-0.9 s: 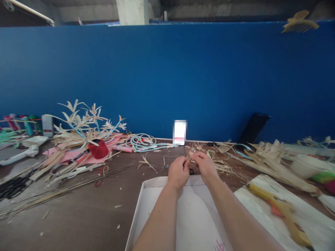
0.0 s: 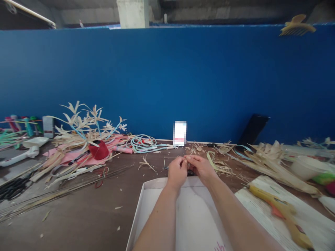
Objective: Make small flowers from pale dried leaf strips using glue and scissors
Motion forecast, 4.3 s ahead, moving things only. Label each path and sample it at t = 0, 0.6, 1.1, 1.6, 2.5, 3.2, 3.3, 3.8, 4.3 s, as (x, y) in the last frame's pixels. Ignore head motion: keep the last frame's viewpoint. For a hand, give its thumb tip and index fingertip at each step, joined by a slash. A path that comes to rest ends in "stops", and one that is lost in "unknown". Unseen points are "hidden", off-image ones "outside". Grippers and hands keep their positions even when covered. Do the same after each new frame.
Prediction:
left hand: (186, 160)/(188, 165) (187, 161)/(189, 166) (187, 160)/(188, 167) (187, 162)/(190, 166) (189, 164)/(191, 167) (183, 156)/(185, 153) (188, 158)/(188, 156) (188, 161)/(189, 164) (186, 160)/(187, 163)
right hand: (188, 157)/(185, 157) (187, 157)/(187, 159) (188, 157)/(187, 160) (193, 153)/(190, 152) unknown

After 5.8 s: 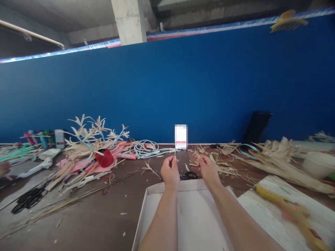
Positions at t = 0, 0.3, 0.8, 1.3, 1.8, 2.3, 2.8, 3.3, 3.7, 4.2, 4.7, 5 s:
small black-handled scissors: (187, 176) (187, 176) (187, 176) (187, 176) (187, 176) (187, 176) (187, 176) (187, 176) (187, 176) (192, 178) (194, 172) (196, 164)
small dried leaf flower sprig: (149, 168) (149, 168) (149, 168) (149, 168) (149, 168) (149, 168) (139, 167) (133, 166) (128, 165) (121, 165) stops
right hand: (197, 156)/(194, 157) (191, 160)/(190, 154) (185, 170)/(183, 172) (185, 171)/(185, 173) (185, 173)/(185, 175) (185, 171)/(186, 174) (184, 171)/(185, 174) (184, 172)/(184, 175) (185, 172)/(185, 175) (187, 170)/(186, 174) (184, 169)/(181, 161) (184, 163)/(182, 157)

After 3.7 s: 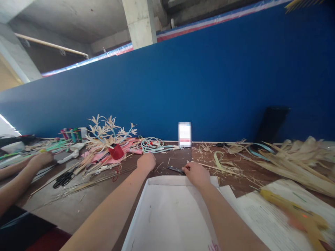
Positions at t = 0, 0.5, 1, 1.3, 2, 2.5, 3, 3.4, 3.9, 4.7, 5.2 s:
small black-handled scissors: (178, 171) (181, 171) (181, 165) (182, 158) (189, 154) (190, 151) (194, 151) (198, 151) (195, 149) (206, 145) (206, 146)
thin curved leaf sliver: hidden hidden hidden hidden hidden (181, 161) (178, 157) (184, 160) (184, 160) (170, 158) (165, 158)
left hand: (154, 160)/(154, 163) (174, 168)/(175, 169) (173, 152)/(175, 153) (177, 144)/(179, 145) (164, 157)/(165, 158) (170, 160)/(170, 161) (159, 153)/(158, 155) (133, 155)/(133, 158) (156, 154)/(156, 153) (173, 148)/(174, 152) (165, 147)/(166, 144)
right hand: (184, 168)/(185, 171) (187, 167)/(186, 171) (183, 165)/(182, 158) (183, 159)/(183, 154) (186, 156)/(188, 150) (190, 153)/(193, 147) (195, 152)/(196, 148) (199, 151)/(199, 149) (199, 150)/(197, 148) (206, 148)/(208, 144) (205, 149)/(208, 146)

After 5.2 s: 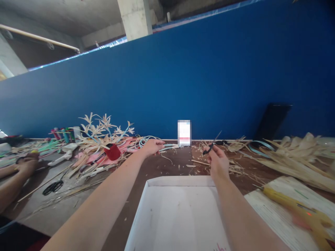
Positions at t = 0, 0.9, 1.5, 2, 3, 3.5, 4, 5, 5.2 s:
small black-handled scissors: (211, 146) (205, 146) (195, 152) (213, 146) (216, 146) (211, 146) (211, 146) (202, 149) (202, 150)
short pale dried leaf strip: (191, 166) (191, 166) (191, 166) (191, 166) (191, 166) (192, 166) (191, 166) (187, 153) (187, 152)
left hand: (165, 146)/(165, 143) (192, 161)/(186, 140) (183, 162)/(179, 165) (160, 132)/(158, 136) (188, 163)/(181, 167) (189, 169)/(188, 170) (189, 165)/(186, 167) (182, 156)/(183, 155) (181, 154)/(183, 154)
right hand: (207, 147)/(210, 144) (208, 149)/(203, 144) (197, 156)/(192, 148) (214, 148)/(211, 142) (217, 149)/(213, 140) (211, 149)/(208, 141) (210, 149)/(209, 144) (197, 152)/(199, 146) (198, 150)/(198, 147)

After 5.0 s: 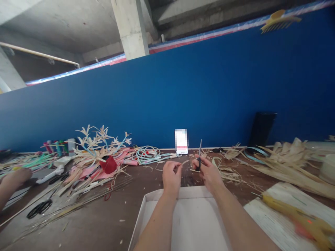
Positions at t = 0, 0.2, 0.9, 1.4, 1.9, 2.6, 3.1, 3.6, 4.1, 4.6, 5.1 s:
small black-handled scissors: (199, 158) (199, 159) (200, 158) (192, 160) (182, 173) (182, 174) (181, 174) (181, 175) (189, 167) (193, 163) (193, 164)
short pale dried leaf strip: (185, 162) (184, 162) (187, 163) (180, 162) (169, 159) (169, 159) (168, 160) (169, 161) (173, 162) (185, 170) (185, 171)
left hand: (180, 166)/(181, 165) (179, 164)/(181, 164) (183, 164)/(183, 164) (180, 162)/(179, 162) (169, 158)/(169, 158) (169, 159)/(170, 159) (169, 159)/(169, 159) (169, 159)/(169, 160) (173, 160)/(173, 160) (186, 169)/(184, 167) (186, 170)/(184, 171)
right hand: (194, 161)/(196, 155) (195, 159)/(195, 156) (193, 161)/(195, 156) (186, 165)/(187, 158) (179, 176)/(177, 171) (178, 177)/(177, 172) (177, 178)/(176, 173) (177, 178)/(176, 174) (183, 167)/(183, 163) (188, 166)/(187, 159) (188, 166)/(187, 160)

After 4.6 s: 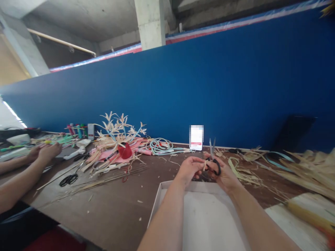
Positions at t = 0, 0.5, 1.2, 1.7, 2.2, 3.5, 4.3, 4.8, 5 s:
small black-handled scissors: (213, 160) (213, 161) (210, 161) (200, 167) stops
short pale dried leaf strip: (205, 165) (205, 166) (204, 168) (184, 149) stops
left hand: (205, 164)/(202, 162) (206, 165)/(202, 166) (207, 168)/(203, 170) (186, 151)/(186, 152) stops
right hand: (208, 161)/(205, 154) (208, 161)/(205, 155) (205, 162)/(205, 156) (196, 168)/(193, 163) (195, 171)/(192, 165) stops

